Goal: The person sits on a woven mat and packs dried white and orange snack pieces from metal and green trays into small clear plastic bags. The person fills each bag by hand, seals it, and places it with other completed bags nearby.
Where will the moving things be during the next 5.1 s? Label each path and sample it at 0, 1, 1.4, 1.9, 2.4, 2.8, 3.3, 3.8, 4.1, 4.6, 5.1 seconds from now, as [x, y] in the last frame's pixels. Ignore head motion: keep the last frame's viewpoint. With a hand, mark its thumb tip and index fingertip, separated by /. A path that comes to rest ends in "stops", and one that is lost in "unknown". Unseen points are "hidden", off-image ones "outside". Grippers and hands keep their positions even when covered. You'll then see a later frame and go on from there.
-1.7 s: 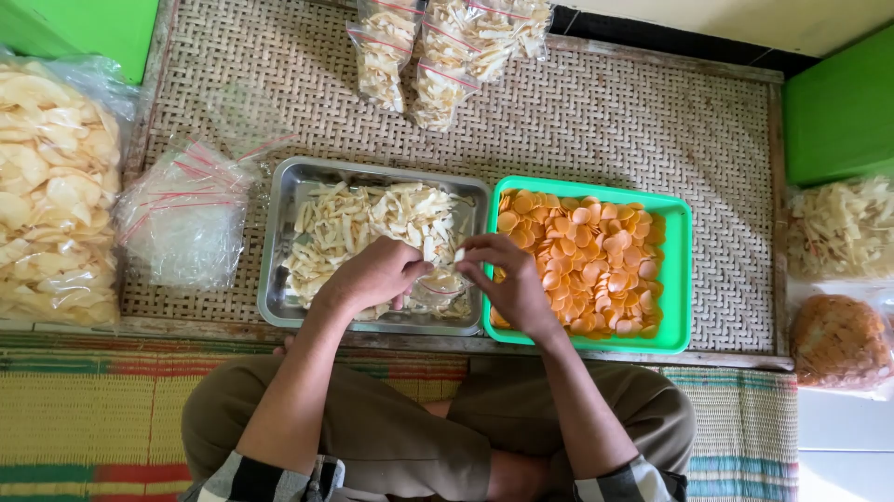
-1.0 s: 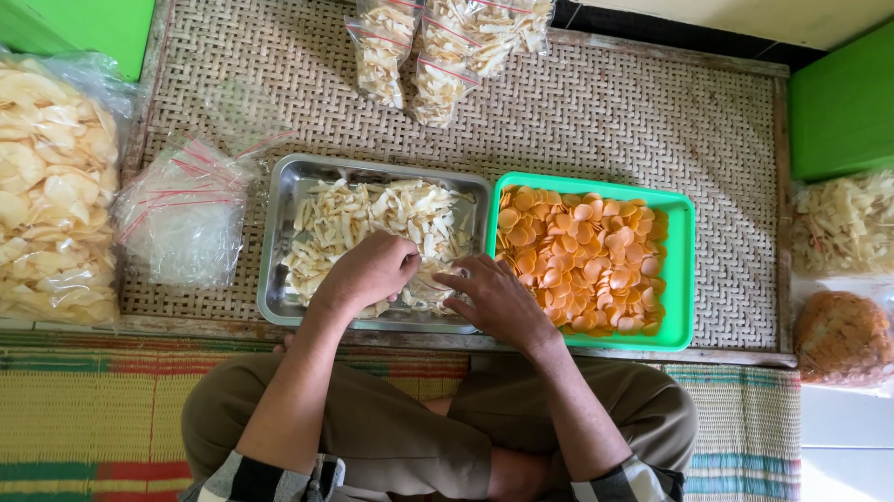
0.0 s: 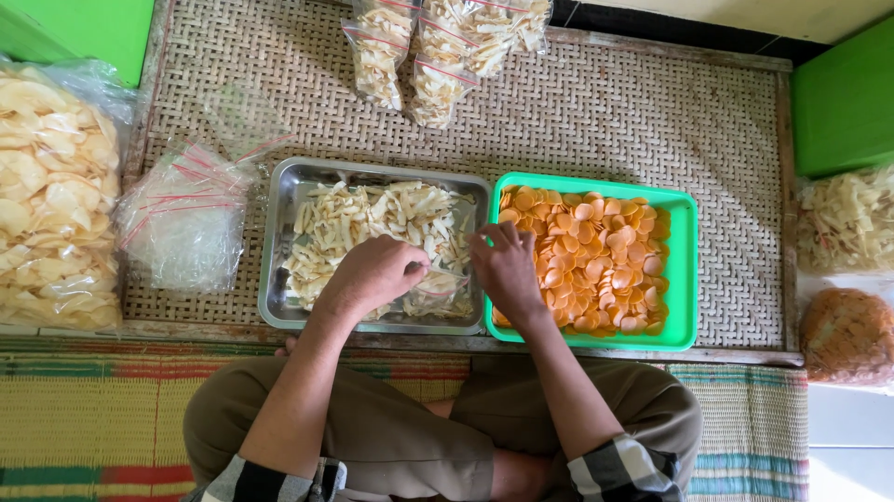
left hand: [423, 270]/[423, 276] [415, 274]/[413, 289] [415, 276]/[411, 291] [419, 278]/[418, 286] [417, 277]/[413, 284] [417, 282]/[416, 287] [415, 283]/[406, 285] [418, 279]/[414, 286] stops
right hand: [474, 251]/[470, 244] [471, 236]/[469, 228] [441, 283]/[441, 281] [434, 320]/[429, 288] [465, 289]/[461, 276] [463, 259]/[463, 249] [450, 247]/[457, 249] [451, 248]/[459, 250] [447, 252]/[449, 239] [454, 250]/[453, 241] [462, 248]/[461, 240]

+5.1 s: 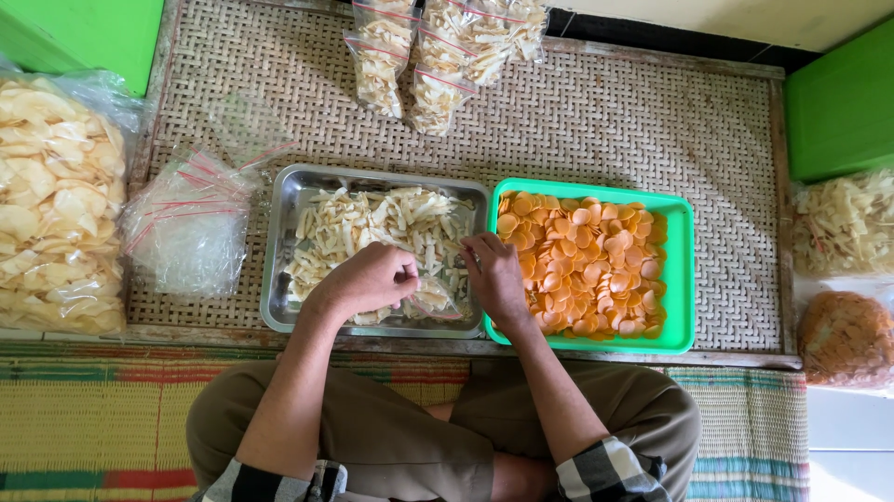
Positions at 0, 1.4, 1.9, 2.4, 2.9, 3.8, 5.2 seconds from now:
right hand: [462, 253]/[461, 245] [432, 288]/[433, 272] [434, 285]/[428, 278] [474, 250]/[472, 244] [449, 241]/[454, 232] [464, 264]/[468, 262] [431, 335]/[428, 309]

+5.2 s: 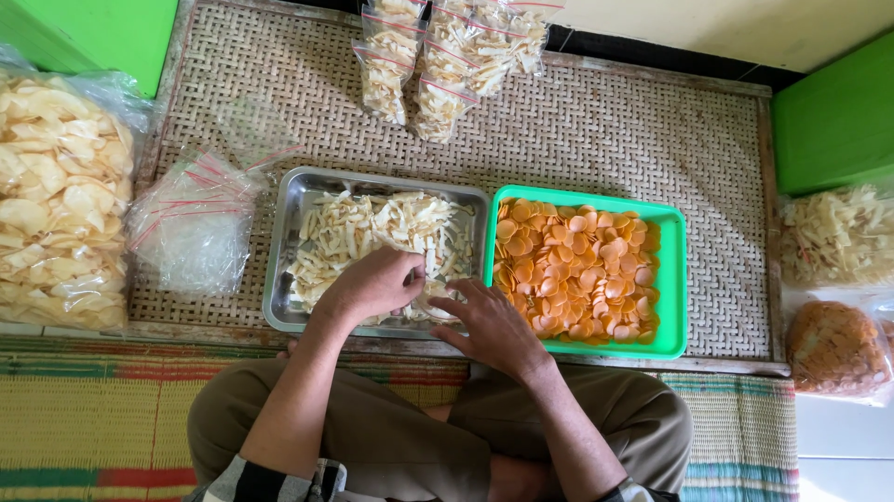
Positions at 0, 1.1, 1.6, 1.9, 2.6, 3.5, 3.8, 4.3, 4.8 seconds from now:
right hand: [432, 329]/[430, 305] [460, 314]/[463, 317] [455, 316]/[451, 303] [478, 283]/[474, 273] [438, 268]/[431, 266] [439, 294]/[442, 289] [445, 295]/[435, 291] [469, 281]/[450, 268] [452, 251]/[461, 248]

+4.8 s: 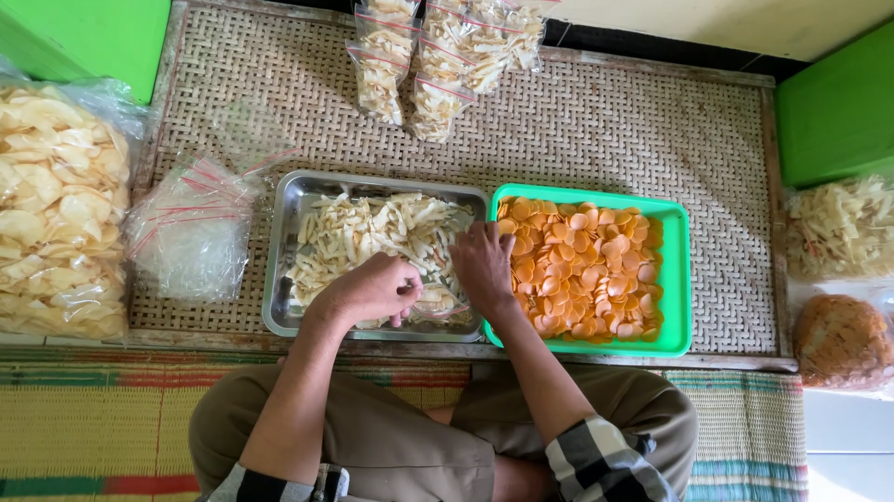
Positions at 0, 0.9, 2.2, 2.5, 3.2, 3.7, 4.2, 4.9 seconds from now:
left hand: [421, 296]/[421, 298] [424, 290]/[421, 293] [420, 287]/[414, 299] [420, 284]/[415, 299] [413, 282]/[403, 292] [405, 292]/[407, 291] [412, 301]/[415, 291] [412, 296]/[419, 285]
right hand: [452, 249]/[462, 246] [457, 281]/[457, 274] [440, 328]/[430, 298] [445, 314]/[434, 298] [452, 305]/[457, 306] [468, 281]/[462, 275] [451, 250]/[454, 247] [438, 259]/[443, 243]

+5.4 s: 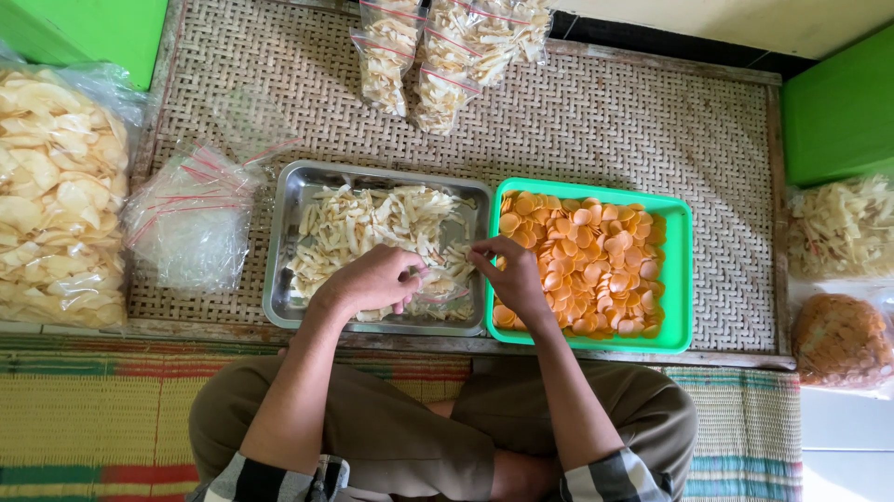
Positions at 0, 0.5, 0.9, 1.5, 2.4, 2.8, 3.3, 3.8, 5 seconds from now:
left hand: [418, 285]/[426, 276] [417, 287]/[426, 272] [422, 282]/[427, 270] [446, 288]/[442, 277] [442, 271]/[447, 273] [435, 265]/[440, 263] [438, 269]/[445, 267] [433, 280]/[435, 284] [449, 282]/[447, 284]
right hand: [467, 258]/[468, 249] [451, 286]/[452, 283] [442, 298]/[445, 280] [468, 291]/[472, 279] [456, 274]/[461, 277] [470, 275]/[473, 277] [482, 270]/[483, 271] [472, 275]/[472, 277] [462, 279]/[464, 284]

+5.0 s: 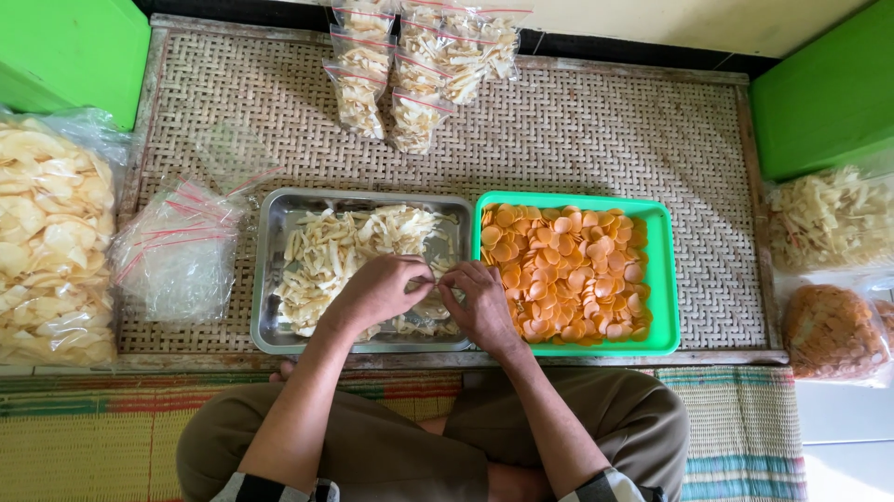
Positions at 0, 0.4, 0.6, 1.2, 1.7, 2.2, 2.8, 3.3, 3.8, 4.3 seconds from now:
small clear zip bag of white snack pieces: [434, 300] [430, 300] [430, 299] [467, 203] [462, 96] [464, 106] [457, 107] [457, 135] stops
left hand: [428, 288]/[427, 290] [415, 286]/[420, 286] [421, 285]/[426, 281] [413, 270]/[396, 293] [417, 283]/[414, 293] [422, 290]/[417, 299] [421, 296]/[413, 303] [389, 299]/[397, 303] [322, 301]/[321, 308] [225, 287]/[152, 280]
right hand: [441, 285]/[443, 289] [443, 287]/[448, 289] [442, 288]/[446, 288] [488, 190]/[484, 191] [473, 92]/[472, 93] [472, 99]/[470, 99] [471, 99]/[472, 86] [488, 241]/[489, 223] [438, 348]/[437, 337] [444, 334]/[442, 327]

